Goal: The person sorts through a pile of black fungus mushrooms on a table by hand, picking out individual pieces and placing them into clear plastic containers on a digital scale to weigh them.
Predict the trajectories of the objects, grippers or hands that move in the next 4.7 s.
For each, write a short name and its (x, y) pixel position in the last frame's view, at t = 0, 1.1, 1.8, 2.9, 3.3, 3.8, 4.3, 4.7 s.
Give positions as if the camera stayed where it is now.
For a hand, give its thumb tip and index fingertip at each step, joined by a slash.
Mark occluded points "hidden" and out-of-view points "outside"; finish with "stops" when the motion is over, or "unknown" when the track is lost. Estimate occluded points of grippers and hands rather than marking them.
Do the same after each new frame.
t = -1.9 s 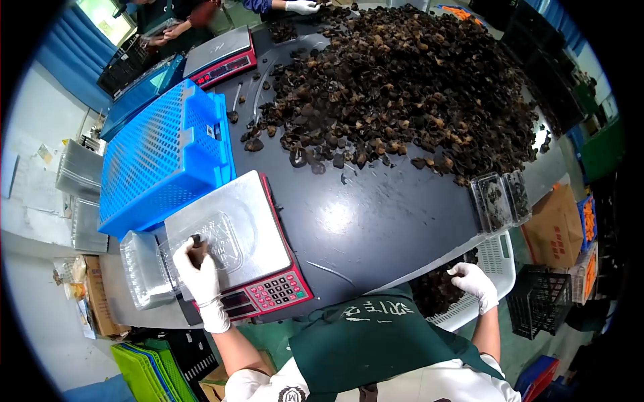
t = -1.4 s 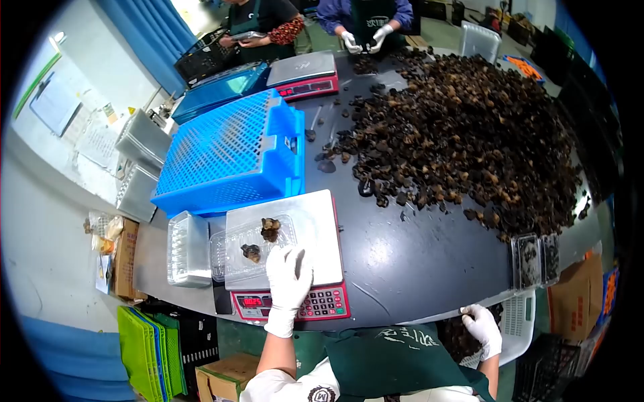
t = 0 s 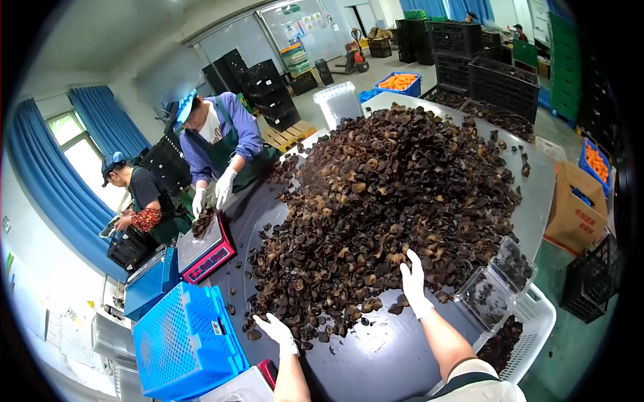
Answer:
heap of black fungus: (337, 281) (341, 318) (340, 337) stops
left hand: (267, 313)/(252, 315) (317, 317)/(316, 312) (355, 392)/(342, 374) outside outside outside (341, 401)/(333, 388) outside/(322, 393)
right hand: (401, 266)/(408, 251) (343, 295)/(338, 290) (379, 352)/(373, 347) (346, 346)/(344, 343) (350, 347)/(336, 340) (368, 343)/(367, 337) (363, 368)/(358, 353) (390, 390)/(381, 382)

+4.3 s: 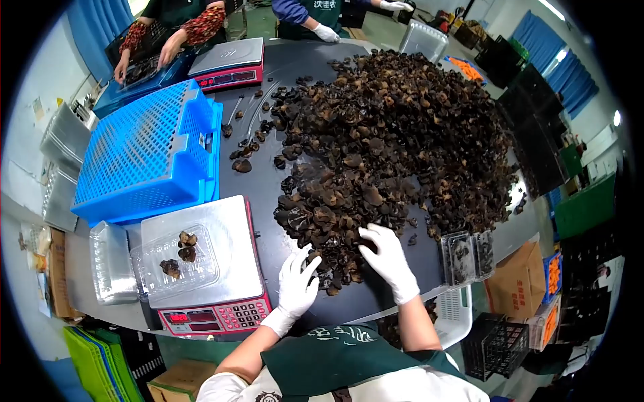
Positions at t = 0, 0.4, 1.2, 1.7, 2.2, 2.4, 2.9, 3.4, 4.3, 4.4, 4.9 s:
left hand: (315, 280)/(318, 259) (316, 298)/(295, 261) (316, 303)/(310, 272) (306, 301)/(303, 271) (304, 292)/(302, 269) (311, 283)/(317, 271) (313, 289)/(312, 277) (335, 277)/(343, 262) (299, 296)/(285, 267) (293, 296)/(281, 268) (293, 297)/(282, 268)
right hand: (362, 249)/(364, 230) (361, 290)/(359, 276) (331, 296)/(334, 266) (359, 246)/(361, 235) (420, 291)/(411, 291) (399, 281)/(395, 277) (361, 259)/(360, 255) (411, 289)/(413, 290) (375, 261)/(380, 261) (386, 262)/(390, 261) (357, 283)/(355, 276)

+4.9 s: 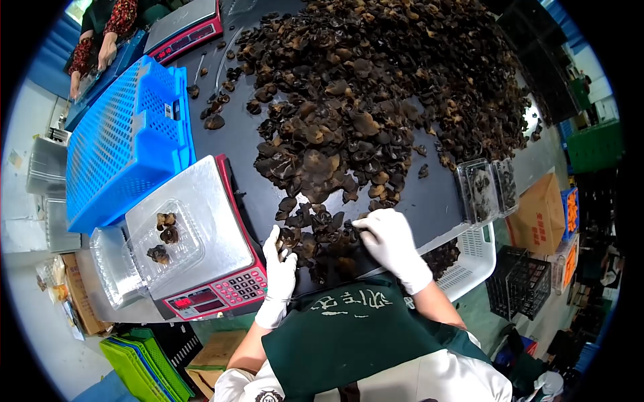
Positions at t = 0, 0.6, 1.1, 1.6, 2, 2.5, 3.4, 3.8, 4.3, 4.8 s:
left hand: (293, 257)/(275, 226) (295, 264)/(278, 233) (297, 247)/(293, 221) (294, 255)/(276, 220) (294, 264)/(269, 233) (295, 240)/(295, 211) (319, 279)/(314, 266) (336, 285)/(334, 267) (313, 265)/(305, 241) (310, 257)/(300, 236)
right hand: (362, 233)/(358, 225) (313, 250)/(314, 235) (414, 260)/(401, 248) (311, 246)/(301, 229) (302, 231)/(296, 222) (384, 260)/(384, 252) (347, 272)/(344, 264) (340, 282)/(335, 251) (383, 262)/(384, 256) (379, 234)/(373, 219)

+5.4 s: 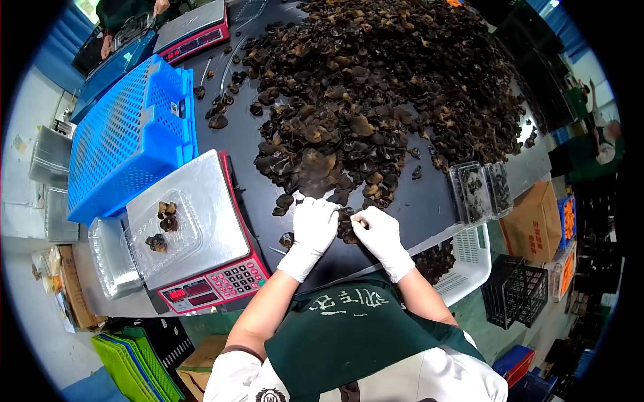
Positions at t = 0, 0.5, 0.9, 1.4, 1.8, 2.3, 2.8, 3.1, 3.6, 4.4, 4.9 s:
handful of black fungus: hidden hidden hidden hidden (328, 233) (328, 233) (328, 233) (334, 242) (325, 231) (291, 198) (175, 232)
left hand: (337, 213)/(335, 207) (317, 214)/(315, 210) (383, 267)/(388, 256) (317, 223)/(311, 206) (317, 273)/(291, 233) (315, 271)/(290, 231) (318, 251)/(279, 219) (337, 267)/(327, 227) (316, 239)/(314, 230) (173, 226)/(164, 217) (156, 236)/(155, 223)
right hand: (355, 222)/(356, 218) (395, 215)/(393, 216) (417, 212)/(416, 213) (369, 237)/(365, 218) (357, 264)/(352, 246) (368, 221)/(365, 211) (361, 260)/(359, 223) (338, 260)/(338, 219) (333, 236)/(326, 219) (285, 178)/(266, 182) (183, 245)/(159, 228)

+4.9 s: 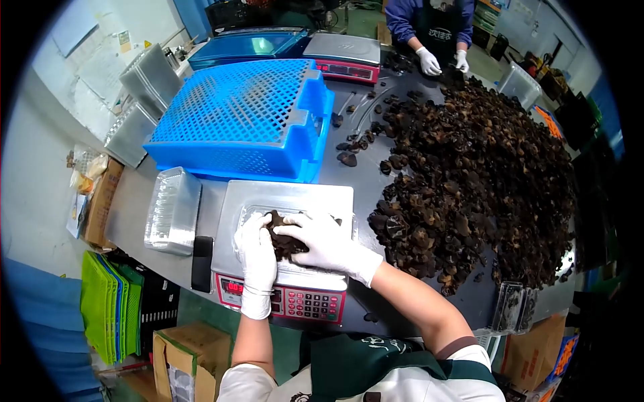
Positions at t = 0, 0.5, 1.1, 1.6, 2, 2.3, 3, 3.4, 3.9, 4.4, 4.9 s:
handful of black fungus: (286, 239) (302, 242) stops
handful of black fungus: hidden hidden hidden hidden hidden hidden (398, 287) (395, 291) (427, 296) (431, 309) (420, 316)
left hand: (262, 231)/(267, 219) (266, 237)/(267, 221) (278, 259)/(265, 238) (301, 261)/(286, 220) (361, 311)/(368, 296) (370, 327)/(373, 315) (387, 267)/(391, 248) (381, 303)/(388, 282) (384, 285)/(393, 273) (402, 285)/(404, 275) (406, 305)/(410, 299)
right hand: (293, 256)/(277, 229) (341, 243)/(338, 220) (374, 260)/(373, 240) (389, 306)/(389, 292) (406, 282)/(418, 261) (389, 317)/(386, 305) (390, 313)/(403, 277) (403, 295)/(405, 284) (439, 287)/(426, 279) (440, 300)/(430, 293) (426, 316)/(414, 310)

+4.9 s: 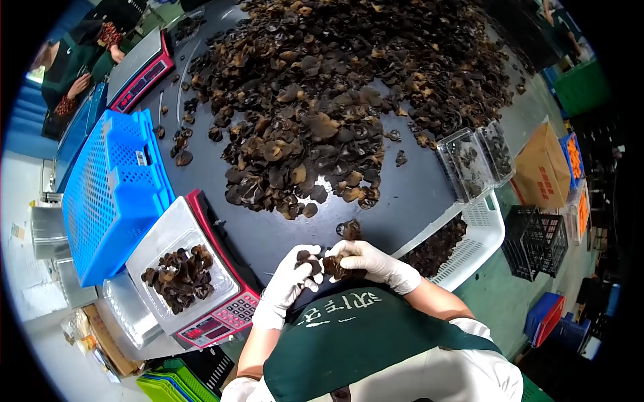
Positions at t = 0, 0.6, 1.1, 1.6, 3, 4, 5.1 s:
clear plastic tray: (179, 276) (179, 276) (179, 276) (179, 276) (179, 276) (154, 236) (76, 196)
handful of black fungus: (179, 276) (179, 276) (179, 276) (179, 276) (179, 276) (154, 237) (76, 195)
handful of black fungus: (337, 264) (315, 282) (298, 278) (153, 293) (177, 279) (151, 237) (76, 195)
left hand: (310, 264)/(317, 250) (316, 285)/(313, 271) (305, 275)/(303, 267) (156, 292)/(146, 285) (201, 291)/(170, 263) (128, 281)/(124, 272) (124, 304)/(127, 305)
right hand: (341, 263)/(328, 259) (318, 298)/(305, 263) (353, 228)/(351, 218) (247, 259)/(237, 253) (227, 298)/(196, 281) (176, 226)/(170, 201) (333, 177)/(324, 173)

